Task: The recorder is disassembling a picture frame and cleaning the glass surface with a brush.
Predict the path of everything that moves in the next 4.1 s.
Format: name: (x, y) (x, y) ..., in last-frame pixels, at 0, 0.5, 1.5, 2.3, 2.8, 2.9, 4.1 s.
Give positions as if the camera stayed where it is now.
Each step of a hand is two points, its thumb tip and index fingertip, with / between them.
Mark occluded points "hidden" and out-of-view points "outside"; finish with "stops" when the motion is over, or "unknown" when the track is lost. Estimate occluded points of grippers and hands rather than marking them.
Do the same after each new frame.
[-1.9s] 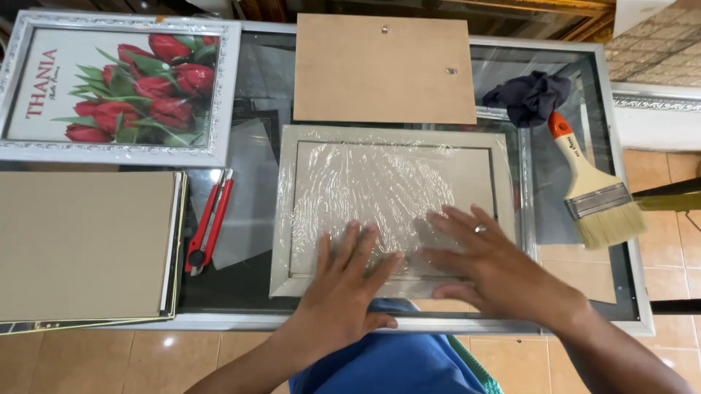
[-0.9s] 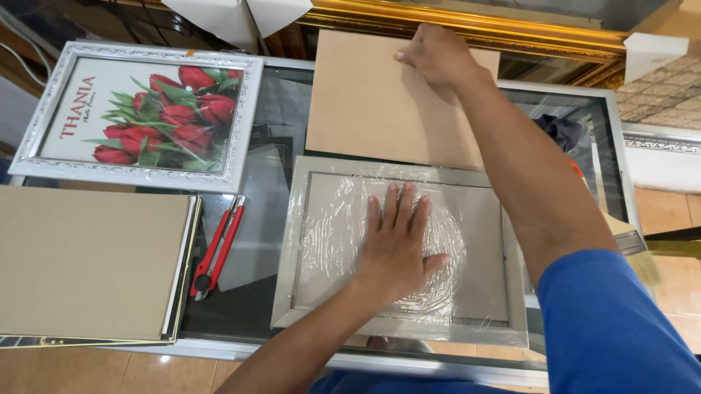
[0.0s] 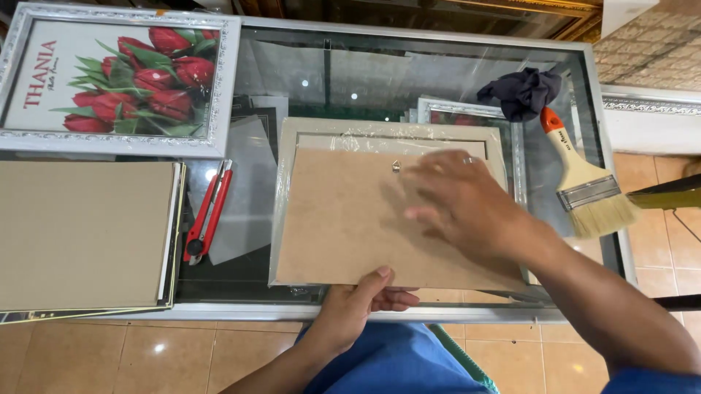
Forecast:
brown backing board with metal hangers: (396, 219) (409, 201) (399, 203) stops
left hand: (382, 269)/(396, 287) (416, 300)/(413, 270) (332, 275)/(300, 222) (322, 171)/(320, 152) (334, 120)/(335, 127) (337, 116)/(337, 125) (294, 200)/(279, 209)
right hand: (410, 218)/(404, 178) (463, 246)/(442, 221) (456, 283)/(483, 219) (453, 181)/(461, 161) (452, 139)/(456, 142) (455, 142)/(458, 144) (495, 199)/(517, 207)

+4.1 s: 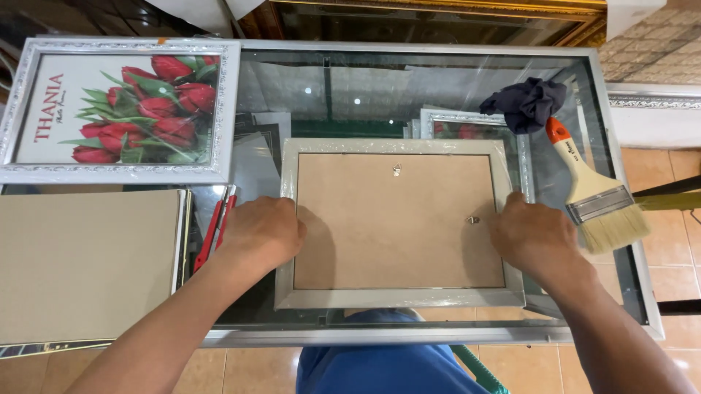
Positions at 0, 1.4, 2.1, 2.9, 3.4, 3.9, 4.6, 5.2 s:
brown backing board with metal hangers: (396, 219) (396, 219) (396, 219) (397, 199) hidden hidden (392, 232) (223, 161)
white picture frame with tulip print: (396, 219) (393, 221) (395, 221) (396, 199) (394, 226) (384, 237) (391, 231) (224, 161)
left hand: (292, 224)/(278, 233) (318, 281)/(316, 293) (320, 285)/(322, 289) (301, 200)/(267, 186) (220, 224)/(200, 245) (221, 230)/(207, 255) (212, 318)/(224, 269) (208, 271)/(214, 281)
right hand: (498, 213)/(521, 220) (468, 285)/(476, 295) (471, 283)/(470, 285) (488, 202)/(513, 182) (536, 224)/(570, 240) (537, 218)/(557, 224) (548, 237)/(521, 247) (473, 333)/(444, 307)

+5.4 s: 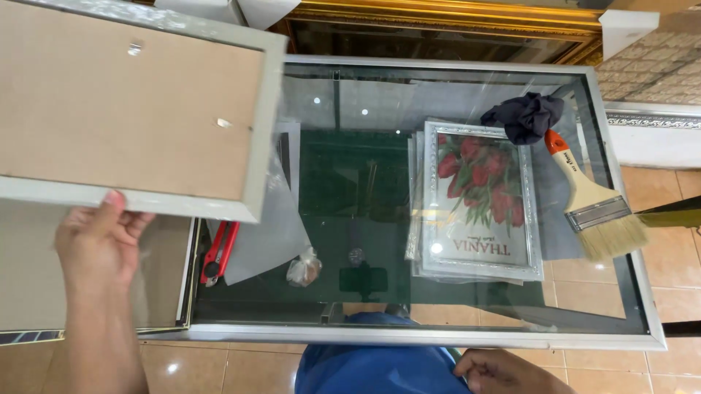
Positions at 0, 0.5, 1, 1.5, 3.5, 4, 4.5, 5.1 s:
white picture frame with tulip print: (479, 198) (479, 198) (479, 198) (483, 190) hidden hidden (583, 340) (406, 235)
left hand: (111, 195)/(119, 204) (101, 156)/(109, 159) (139, 142)/(142, 171) (376, 123)/(348, 103) (377, 121)/(351, 94) (378, 122)/(352, 94) (437, 147)/(446, 149) (251, 240)/(269, 213)
right hand: (474, 373)/(458, 373) (493, 306)/(486, 301) (483, 276)/(471, 279) (486, 272)/(483, 271) unknown

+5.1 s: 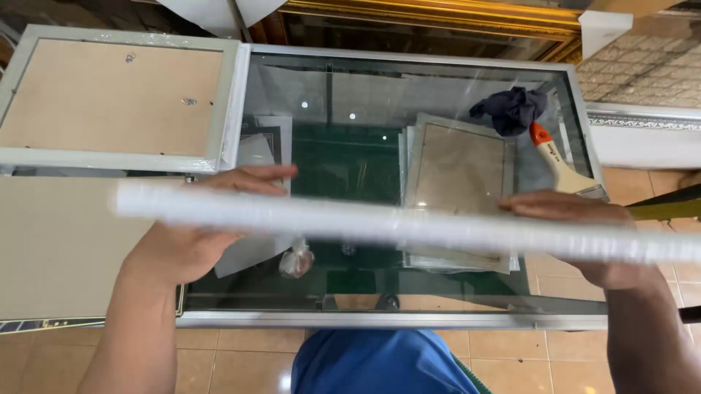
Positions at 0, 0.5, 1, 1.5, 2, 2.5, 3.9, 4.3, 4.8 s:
white picture frame with tulip print: (411, 225) (395, 198) stops
red utility knife: (235, 217) (235, 217) (235, 217) (236, 209) (236, 202) (279, 157) (352, 175) (492, 142) (446, 140)
left hand: (261, 229)/(280, 201) (288, 197)/(285, 153) (274, 199)/(293, 164) (244, 189)/(242, 155) (240, 209)/(224, 198) (277, 179)/(265, 157) (315, 186)/(327, 180) (461, 130)/(458, 148) (422, 125)/(418, 142)
right hand: (543, 248)/(521, 215) (497, 208)/(484, 179) (508, 206)/(484, 180) (504, 203)/(489, 176) (490, 208)/(486, 187) (489, 204)/(486, 185) (478, 205)/(486, 185) stops

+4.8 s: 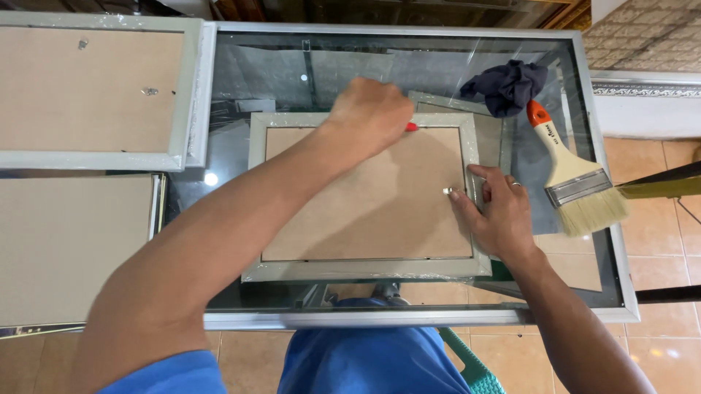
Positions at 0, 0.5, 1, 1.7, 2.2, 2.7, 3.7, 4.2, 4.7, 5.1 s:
red utility knife: (410, 127) (262, 133) (428, 155) (460, 249) (405, 249) (249, 256) (246, 261) (245, 264) (455, 123) (454, 122)
left hand: (391, 108)/(390, 127) (245, 144)/(249, 141) (424, 156)/(422, 148) (428, 254)/(424, 254) (384, 235)/(382, 240) (218, 253)/(205, 267) (240, 167)/(241, 169) (220, 279)/(213, 289) (431, 118)/(422, 125) (431, 112)/(421, 119)
right hand: (453, 196)/(470, 169) (463, 191)/(468, 170) (477, 183)/(466, 163) stops

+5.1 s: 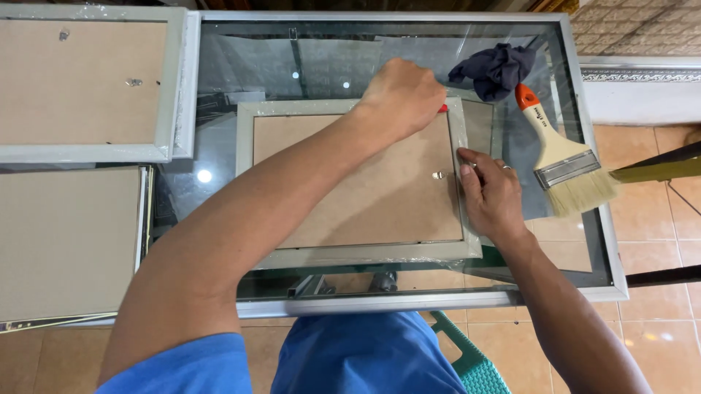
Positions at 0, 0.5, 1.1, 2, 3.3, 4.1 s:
red utility knife: (442, 108) (248, 118) hidden hidden (184, 241) (180, 220)
left hand: (420, 99)/(410, 107) (205, 118)/(209, 123) (412, 119)/(417, 127) (452, 214)/(448, 222) (179, 262)/(183, 227) (279, 134)/(281, 122)
right hand: (464, 168)/(462, 154) (463, 173)/(461, 155) (464, 167)/(455, 152) (467, 168)/(454, 151) (465, 190)/(471, 158) (438, 151)/(434, 132)

